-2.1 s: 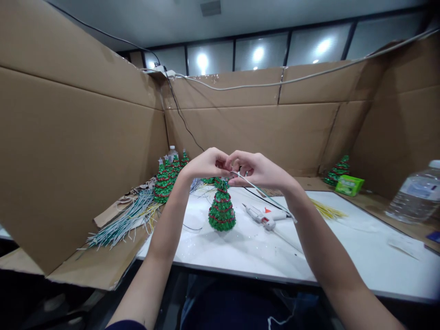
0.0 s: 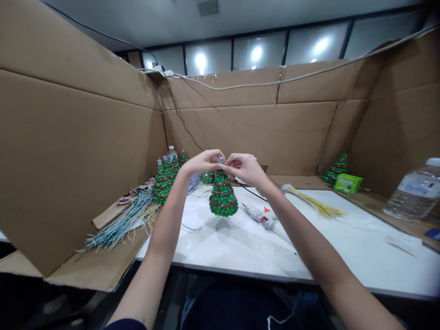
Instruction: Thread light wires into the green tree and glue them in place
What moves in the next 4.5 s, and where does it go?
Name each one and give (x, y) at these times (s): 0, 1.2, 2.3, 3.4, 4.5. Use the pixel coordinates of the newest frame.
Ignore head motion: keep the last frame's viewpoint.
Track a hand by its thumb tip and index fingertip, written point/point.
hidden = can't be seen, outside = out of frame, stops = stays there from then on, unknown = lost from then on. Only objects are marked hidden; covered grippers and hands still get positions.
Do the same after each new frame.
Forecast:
green beaded Christmas tree: (223, 194) (211, 163) hidden (213, 165) (211, 167)
clear star topper: (222, 160) (190, 146) hidden (194, 143) (192, 141)
thin pale blue wire: (241, 157) (175, 127) (174, 137) (174, 129) (172, 127)
left hand: (226, 168)/(225, 164) (192, 142)/(194, 145) unknown
right hand: (220, 167)/(226, 169) (236, 159)/(233, 162) (221, 167)/(218, 166) (224, 179)/(217, 180) (219, 181)/(212, 182)

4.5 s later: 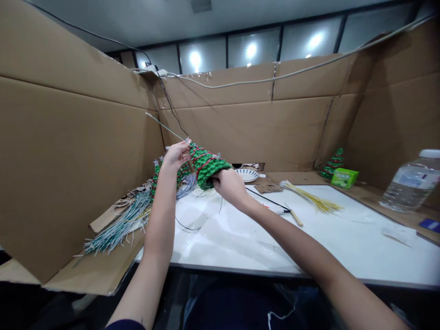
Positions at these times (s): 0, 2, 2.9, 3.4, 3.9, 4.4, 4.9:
green beaded Christmas tree: (208, 166) (199, 162) (198, 170) (216, 185) (214, 186) (214, 194) (215, 197)
clear star topper: (188, 141) (178, 137) (179, 136) (210, 139) (211, 140) (216, 145) (218, 146)
thin pale blue wire: (166, 127) (161, 124) (205, 206) (222, 228) (222, 227) (222, 242) (219, 246)
left hand: (192, 143)/(192, 142) (180, 138)/(182, 137) (184, 139)/(184, 135) (213, 148)/(215, 140) (216, 148)/(217, 137) (220, 154)/(223, 140) (222, 155)/(225, 142)
right hand: (216, 180)/(210, 181) (212, 176)/(203, 174) (232, 190)/(221, 193) (211, 141)/(218, 148) (218, 147)/(225, 156) (219, 157)/(223, 158) (223, 159)/(217, 160)

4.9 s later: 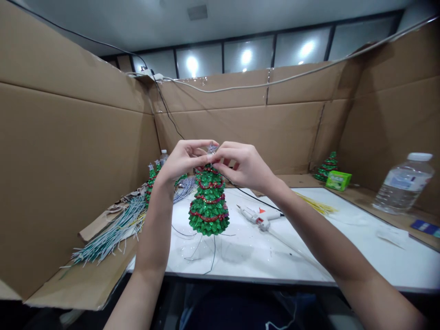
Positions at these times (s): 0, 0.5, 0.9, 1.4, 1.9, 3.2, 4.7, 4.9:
green beaded Christmas tree: (209, 203) (209, 205) (211, 203) (211, 201) (202, 182) (214, 190) (214, 197) (215, 197)
clear star topper: (212, 150) (212, 150) (213, 150) (213, 150) (199, 142) (207, 149) (217, 157) (217, 156)
thin pale blue wire: (214, 254) (210, 257) (210, 254) (201, 252) (201, 219) (206, 231) (205, 239) (205, 239)
white hot glue gun: (256, 218) (256, 218) (256, 218) (256, 218) (256, 218) (259, 187) (247, 199) (247, 199)
left hand: (216, 160)/(220, 147) (215, 161)/(220, 147) (217, 160)/(220, 147) (216, 159)/(220, 146) (205, 152)/(205, 138) (212, 157)/(212, 148) (222, 165)/(223, 154) (223, 165)/(223, 154)
right hand: (218, 164)/(211, 165) (221, 168)/(212, 171) (221, 170)/(214, 173) (225, 170)/(215, 172) (276, 210)/(257, 202) (262, 186)/(257, 179) (257, 194)/(251, 193) (258, 194)/(252, 195)

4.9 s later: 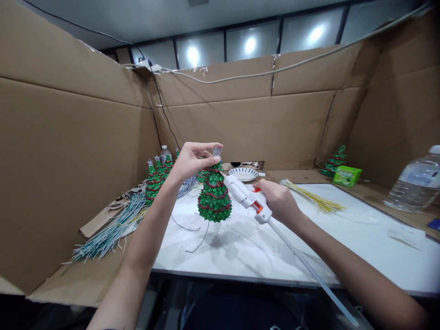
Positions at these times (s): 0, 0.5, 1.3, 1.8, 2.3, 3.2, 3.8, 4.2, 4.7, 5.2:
green beaded Christmas tree: (214, 194) (215, 195) (214, 195) (214, 196) (214, 197) (212, 189) (207, 179) (202, 172) (194, 165) (193, 166)
clear star topper: (217, 151) (217, 151) (217, 151) (217, 151) (217, 152) (213, 150) (191, 142) (181, 140) (172, 138) (170, 136)
thin pale blue wire: (203, 239) (204, 240) (203, 240) (203, 240) (203, 241) (204, 237) (208, 225) (212, 217) stops
white hot glue gun: (249, 197) (249, 198) (250, 198) (251, 198) (255, 198) (261, 189) (252, 200) (249, 202) (260, 205) (260, 205)
left hand: (223, 161)/(224, 149) (223, 161)/(224, 148) (223, 162)/(225, 148) (223, 162)/(225, 149) (223, 163)/(225, 150) (217, 158)/(218, 146) (197, 147)/(195, 143) (188, 144)/(186, 142) (177, 139)/(176, 138) (175, 137)/(173, 136)
right hand: (261, 191)/(255, 192) (261, 190)/(256, 194) (260, 191)/(257, 195) (261, 191)/(257, 194) (259, 196)/(255, 192) (262, 192)/(259, 183) (267, 206)/(262, 196) (262, 210)/(258, 201) (258, 199)/(253, 194) (212, 186)/(213, 190)

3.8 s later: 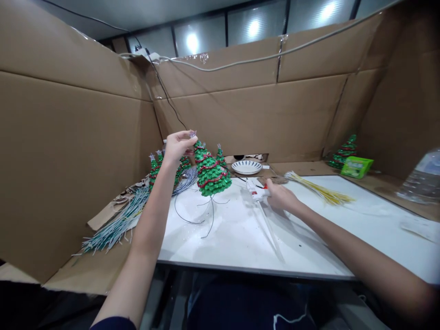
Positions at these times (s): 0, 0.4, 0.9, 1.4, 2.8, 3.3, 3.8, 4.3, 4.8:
green beaded Christmas tree: (210, 172) (204, 165) (197, 159) (195, 159) (201, 162) (192, 158) (201, 161) (202, 165) (206, 164)
clear star topper: (192, 134) (182, 132) (173, 130) (171, 128) (169, 120) (161, 120) (171, 120) (174, 120) (179, 111)
thin pale blue wire: (212, 218) (216, 210) (214, 208) (214, 209) (231, 210) (207, 210) (219, 213) (217, 219) (217, 207)
white hot glue gun: (256, 192) (253, 195) (265, 197) stops
left hand: (199, 139)/(197, 135) (190, 136)/(187, 134) (178, 131)/(177, 130) (176, 129)/(174, 128) (176, 124)/(174, 119) (164, 122)/(166, 121) (176, 123)/(176, 121) (179, 125)/(179, 121) (185, 115)/(185, 107)
right hand: (272, 199)/(267, 189) (266, 203)/(262, 194) (263, 192)/(258, 187) (215, 179)/(217, 183) (217, 186)/(219, 189) (216, 180)/(216, 183) (209, 182)/(217, 187) (217, 185)/(225, 193) (215, 188)/(223, 193)

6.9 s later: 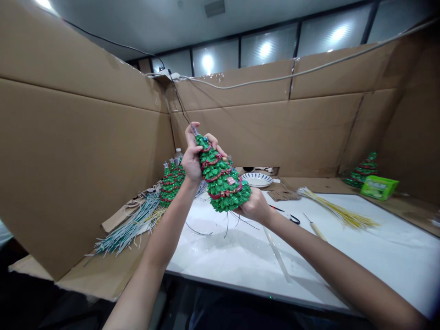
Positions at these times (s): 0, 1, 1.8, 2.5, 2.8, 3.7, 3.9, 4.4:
green beaded Christmas tree: (221, 178) (219, 177) (221, 178) (206, 152) (212, 168) (228, 213) stops
clear star topper: (194, 129) (198, 129) (203, 132) (211, 122) (215, 141) (223, 184) stops
thin pale blue wire: (228, 224) (218, 221) (220, 217) hidden hidden hidden hidden hidden
white hot glue gun: (278, 213) (278, 213) (278, 213) (278, 213) (278, 213) (262, 208) stops
left hand: (204, 146)/(199, 120) (219, 163)/(202, 119) (223, 159)/(206, 122) (217, 141)/(210, 117) unknown
right hand: (225, 205)/(233, 203) (252, 185)/(251, 180) (269, 154)/(265, 161) (298, 202)/(298, 202) (291, 211)/(285, 202) (281, 219)/(269, 210) (290, 208)/(279, 200) (308, 218)/(305, 215)

